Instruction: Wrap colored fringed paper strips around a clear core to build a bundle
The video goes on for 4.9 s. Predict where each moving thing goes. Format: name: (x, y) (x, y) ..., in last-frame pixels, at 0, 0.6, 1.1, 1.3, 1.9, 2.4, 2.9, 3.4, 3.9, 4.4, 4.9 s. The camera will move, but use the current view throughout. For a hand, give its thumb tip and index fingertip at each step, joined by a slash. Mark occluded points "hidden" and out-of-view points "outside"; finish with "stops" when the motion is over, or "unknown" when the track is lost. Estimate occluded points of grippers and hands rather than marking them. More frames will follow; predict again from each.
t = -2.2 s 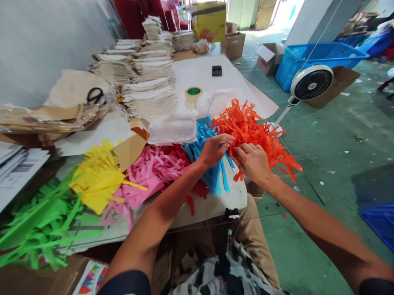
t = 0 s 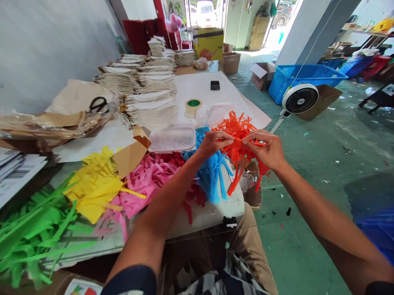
orange fringed paper sheet: (241, 145) (255, 139) (323, 93) outside (357, 291) outside (288, 236) (266, 205) (272, 205) (269, 203) (269, 202)
left hand: (233, 141)/(233, 140) (231, 144)/(234, 145) (232, 158)/(232, 161) (230, 155)/(234, 157) (365, 275)/(365, 280) outside/(296, 291) (289, 235)/(270, 207) (273, 233)/(280, 214) (265, 215)/(264, 218) (257, 198)/(251, 201) (255, 199)/(250, 197)
right hand: (245, 141)/(242, 143) (258, 126)/(259, 126) (389, 53)/(362, 80) outside (391, 282)/(384, 276) outside (296, 221)/(292, 213) (286, 206)/(286, 187) (292, 219)/(282, 213) (283, 203)/(288, 209) (282, 201)/(289, 209)

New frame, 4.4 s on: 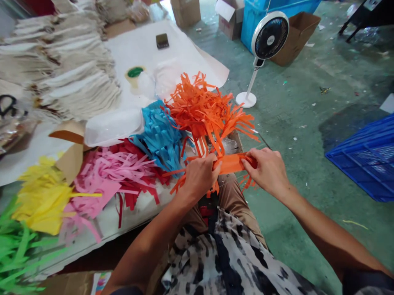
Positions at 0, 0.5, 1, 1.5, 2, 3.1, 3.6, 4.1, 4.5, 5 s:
orange fringed paper sheet: (230, 164) (231, 163) (237, 161) (236, 161) (231, 168) (229, 169) (233, 169) (232, 173) stops
left hand: (218, 162)/(215, 167) (217, 164)/(214, 164) (231, 177)/(238, 170) (225, 179)/(237, 174) (224, 185)/(229, 181) (217, 171)/(215, 175) (218, 184)/(229, 182) (227, 185)/(231, 179) (220, 173)/(217, 176) (218, 172)/(215, 175)
right hand: (243, 160)/(248, 164) (242, 159)/(249, 164) (251, 158)/(253, 156) (244, 184)/(235, 172) (247, 178)/(241, 173) (239, 163)/(250, 166) (256, 176)/(242, 173) (248, 177)/(241, 177) (244, 172)/(245, 172) (240, 168)/(246, 172)

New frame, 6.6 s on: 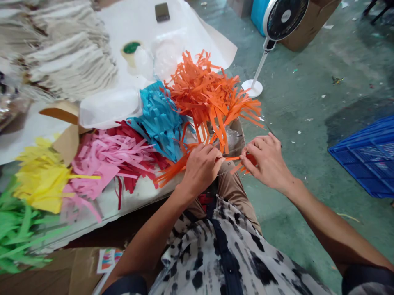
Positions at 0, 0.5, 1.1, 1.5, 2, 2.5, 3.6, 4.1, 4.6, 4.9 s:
orange fringed paper sheet: (231, 158) (231, 159) (182, 168) (219, 176) (201, 199) (168, 199) (71, 258) (77, 233) (107, 220) (123, 206)
left hand: (222, 158)/(220, 160) (219, 157)/(220, 159) (222, 174)/(230, 166) (228, 176)/(231, 184) (203, 185)/(200, 182) (160, 176)/(165, 179) (47, 241)/(72, 225) (65, 211)/(84, 205) (93, 194)/(107, 189) (124, 195)/(132, 194)
right hand: (242, 157)/(243, 157) (245, 157)/(236, 154) (239, 170)/(230, 167) (240, 175)/(228, 177) (202, 167)/(205, 171) (157, 165)/(170, 169) (18, 139)/(37, 140) (125, 113)/(126, 111) (85, 163)/(99, 162) (122, 192)/(132, 193)

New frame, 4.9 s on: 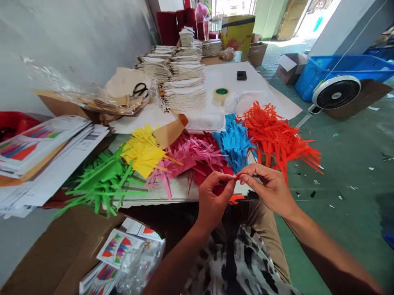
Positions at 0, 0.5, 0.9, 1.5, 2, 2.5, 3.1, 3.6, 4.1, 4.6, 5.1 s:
orange fringed paper sheet: (230, 187) (237, 195) (242, 199) (253, 199) (253, 207) (258, 209) (261, 208) (344, 163) (299, 141) (297, 149) (297, 149)
left hand: (235, 180)/(236, 182) (250, 193)/(252, 196) (261, 201)/(260, 202) (267, 202)/(266, 206) (273, 206)/(269, 206) (284, 212)/(273, 210) (281, 207)/(273, 217) (278, 164)/(283, 165) (289, 140)/(289, 141) (269, 128)/(279, 126) (244, 160)/(248, 158)
right hand: (240, 177)/(239, 181) (256, 190)/(259, 197) (265, 196)/(265, 201) (273, 202)/(269, 198) (279, 204)/(275, 204) (278, 209)/(275, 208) (294, 203)/(294, 208) outside (316, 148)/(306, 141) (281, 169)/(271, 166) (274, 172)/(266, 168)

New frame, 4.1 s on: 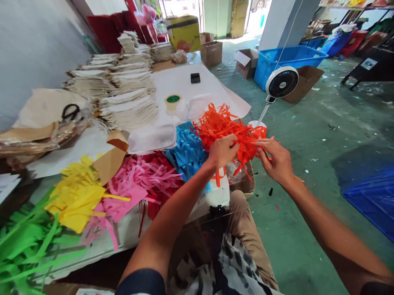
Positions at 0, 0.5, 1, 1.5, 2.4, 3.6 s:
orange fringed paper sheet: (251, 141) (251, 150) stops
left hand: (239, 145)/(239, 146) (216, 137)/(225, 133) (195, 179)/(200, 175) (178, 168)/(182, 161) (173, 161)/(177, 158) (182, 150)/(180, 158)
right hand: (259, 150)/(251, 144) (237, 175)/(229, 174) (228, 184)/(221, 180) (196, 166)/(186, 161) (189, 166)/(187, 162) (189, 148)/(192, 150)

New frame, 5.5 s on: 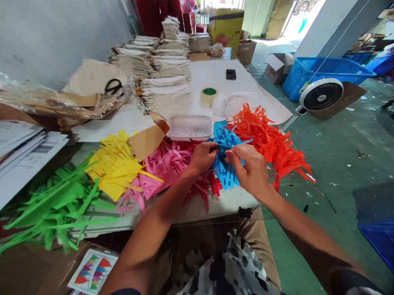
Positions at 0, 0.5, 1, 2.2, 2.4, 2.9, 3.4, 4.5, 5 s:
blue fringed paper sheet: (225, 147) (225, 149) (225, 149) (226, 150) (227, 149) (239, 133) (330, 150) (257, 243) (254, 212)
left hand: (218, 150)/(221, 154) (218, 151)/(223, 146) (219, 148)/(223, 144) (222, 148)/(222, 149) (222, 148)/(221, 149) (213, 140)/(213, 142) (234, 153)/(237, 148) (222, 220)/(224, 207) (248, 229)/(253, 207)
right hand: (226, 156)/(224, 166) (228, 146)/(229, 148) (227, 149)/(232, 147) (232, 145)/(231, 148) (235, 144)/(233, 146) (259, 117)/(258, 119) (371, 163)/(362, 150) (268, 229)/(263, 209) (257, 197)/(251, 179)

